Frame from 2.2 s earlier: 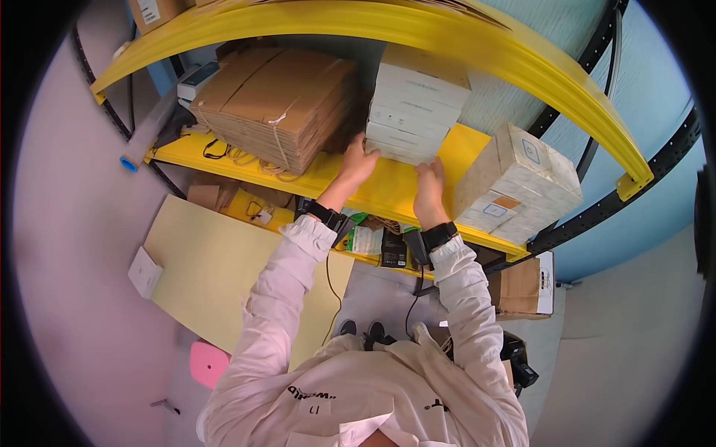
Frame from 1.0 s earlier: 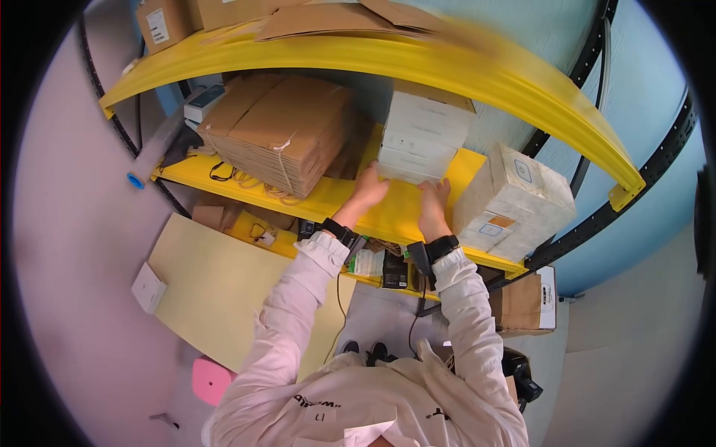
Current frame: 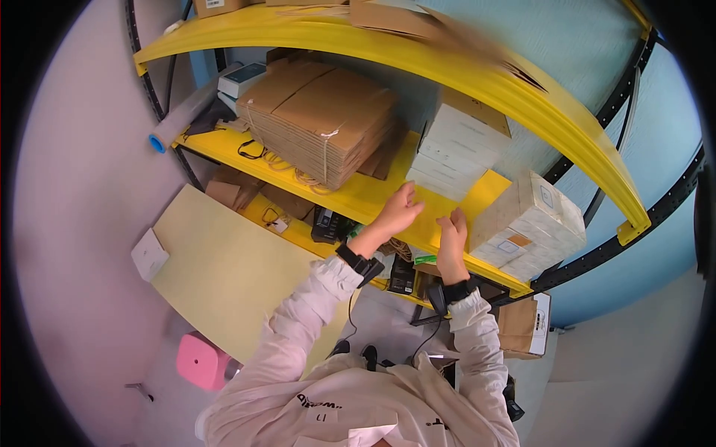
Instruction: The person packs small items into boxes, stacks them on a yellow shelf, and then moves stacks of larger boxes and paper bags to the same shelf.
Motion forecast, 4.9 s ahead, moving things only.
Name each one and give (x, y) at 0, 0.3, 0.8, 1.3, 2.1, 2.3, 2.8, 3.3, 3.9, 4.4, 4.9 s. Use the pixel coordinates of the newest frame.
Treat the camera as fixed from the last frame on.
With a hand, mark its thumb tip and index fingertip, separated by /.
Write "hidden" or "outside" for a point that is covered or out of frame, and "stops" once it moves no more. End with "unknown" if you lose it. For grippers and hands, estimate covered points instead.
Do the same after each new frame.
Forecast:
white box with recycling logo: (149, 255) (149, 255) (149, 255) (149, 255) (149, 255) (149, 255) (149, 255) (149, 252) (160, 254) (190, 238) (269, 272)
left hand: (421, 204)/(416, 184) (410, 238)/(413, 221) (385, 301)/(393, 291) (350, 355)/(355, 350) (179, 299)/(182, 299) (159, 290)/(162, 291) (147, 276)/(150, 280) (148, 274)/(147, 274) (152, 272)/(153, 275) (171, 256)/(173, 255) (233, 282)/(235, 272)
right hand: (441, 217)/(455, 207) (422, 245)/(429, 227) (400, 309)/(395, 296) (392, 358)/(385, 356) (260, 331)/(258, 334) (229, 313)/(228, 316) (179, 266)/(181, 268) (160, 250)/(169, 245) (172, 260)/(176, 254) (205, 273)/(211, 259) (290, 336)/(304, 318)

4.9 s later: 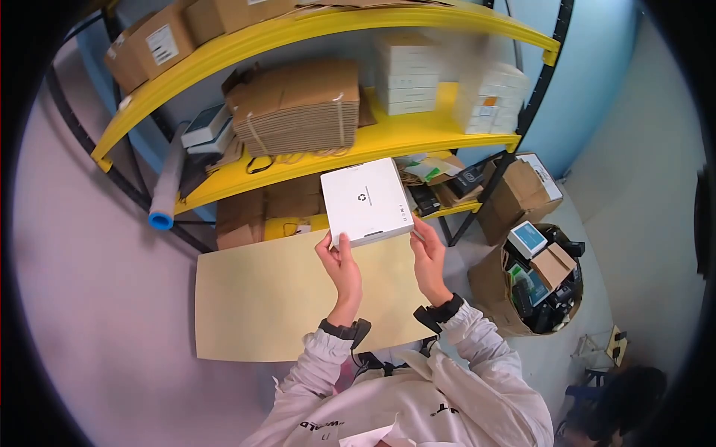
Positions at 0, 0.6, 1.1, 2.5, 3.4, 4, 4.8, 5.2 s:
white box with recycling logo: (366, 202) (443, 137) (431, 127) (425, 115) stops
left hand: (340, 236)/(333, 234) (423, 151)/(412, 155) (415, 140)/(403, 142) (415, 142)/(399, 132) (412, 108)/(396, 110) (402, 106)/(383, 107) (396, 57)/(376, 56) (394, 46)/(378, 42)
right hand: (413, 239)/(412, 217) (472, 168)/(472, 150) (459, 149)/(457, 135) (456, 143)/(453, 125) (456, 136)/(453, 125) (456, 134)/(453, 121) (440, 66)/(442, 63) (435, 57)/(437, 50)

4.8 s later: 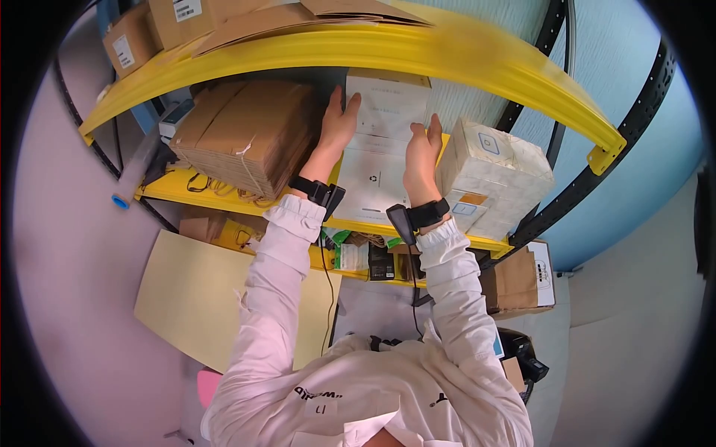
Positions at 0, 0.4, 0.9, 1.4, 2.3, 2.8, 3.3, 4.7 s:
white box with recycling logo: (388, 87) (389, 89) (387, 88) (371, 121) (376, 174) (377, 172) (377, 172) (375, 201)
left hand: (356, 95)/(340, 87) (355, 79)/(344, 67) (351, 84)/(343, 71) (324, 146)/(313, 120) (337, 208)/(326, 181) (339, 202)/(329, 177) (342, 202)/(333, 177) (353, 107)/(348, 94)
right hand: (415, 124)/(432, 116) (417, 107)/(433, 94) (416, 115)/(432, 85) (411, 190)/(431, 143) (405, 237)/(419, 204) (404, 231)/(415, 202) (402, 229)/(415, 198) (407, 118)/(427, 110)

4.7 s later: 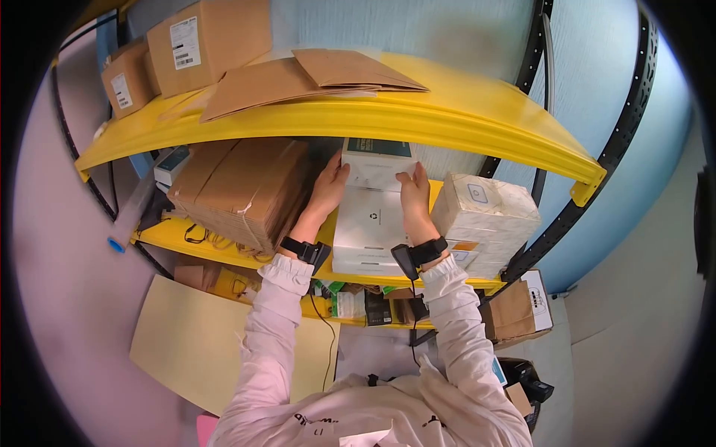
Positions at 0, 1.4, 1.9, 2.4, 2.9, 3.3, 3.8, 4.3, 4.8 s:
white box with recycling logo: (369, 226) (369, 226) (369, 226) (369, 226) (372, 253) (372, 254) (373, 254) (377, 255) (378, 255)
white box with teal top: (377, 160) (377, 217) (379, 214) (378, 210) (378, 210) (377, 209) (377, 209) (382, 210) (383, 210)
left hand: (347, 165)/(342, 151) (341, 252)/(330, 223) (342, 248)/(331, 220) (323, 188)/(328, 189) (334, 182)/(354, 186) (334, 181)/(356, 192) (335, 192)/(357, 202) (339, 196)/(361, 205) (344, 170)/(362, 185)
right hand: (399, 174)/(417, 163) (403, 272)/(419, 237) (403, 272)/(422, 237) (403, 266)/(420, 234) (399, 264)/(416, 231) (400, 267)/(417, 236) (395, 277)/(406, 249) (397, 277)/(410, 252) (404, 278)/(413, 258)

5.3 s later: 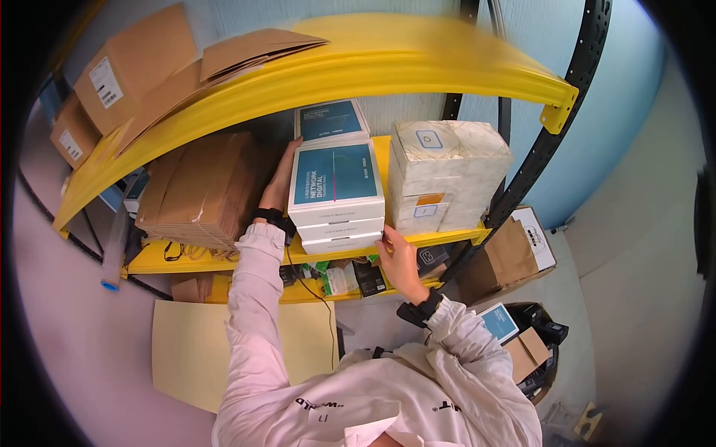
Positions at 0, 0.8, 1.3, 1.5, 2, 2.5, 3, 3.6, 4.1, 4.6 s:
left hand: (299, 137)/(318, 146) (264, 163)/(272, 165) (286, 235)/(282, 227) (361, 254)/(361, 246) (419, 283)/(418, 264) (426, 274)/(411, 243) (424, 265)/(399, 234) (425, 253)/(394, 227) (426, 251)/(395, 228) (428, 236)/(392, 219)
right hand: (378, 242)/(380, 225) (386, 245)/(388, 230) (408, 250)/(405, 237) (414, 248)/(411, 235) (434, 253)/(431, 243) (461, 248)/(462, 239) (473, 240)/(477, 230) (468, 234)/(485, 217) (449, 228)/(485, 207) (441, 228)/(488, 206)

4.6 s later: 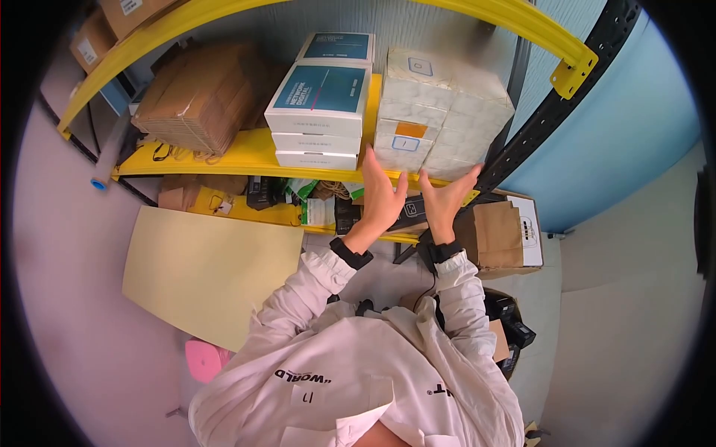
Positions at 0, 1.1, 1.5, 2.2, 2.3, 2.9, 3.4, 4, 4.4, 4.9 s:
stack of marbled boxes with labels: (411, 107) (410, 105) (407, 96) (408, 84) (410, 83) (415, 82) (431, 78) (456, 72) (466, 68) (467, 65)
left hand: (405, 174)/(370, 146) (407, 163)/(368, 135) (397, 149)/(368, 127) (395, 126)/(369, 112) (396, 124)/(372, 108) (378, 92)/(372, 93) (398, 84)/(398, 86) (425, 89)/(434, 95) (429, 91)/(438, 97) (429, 93)/(439, 98)

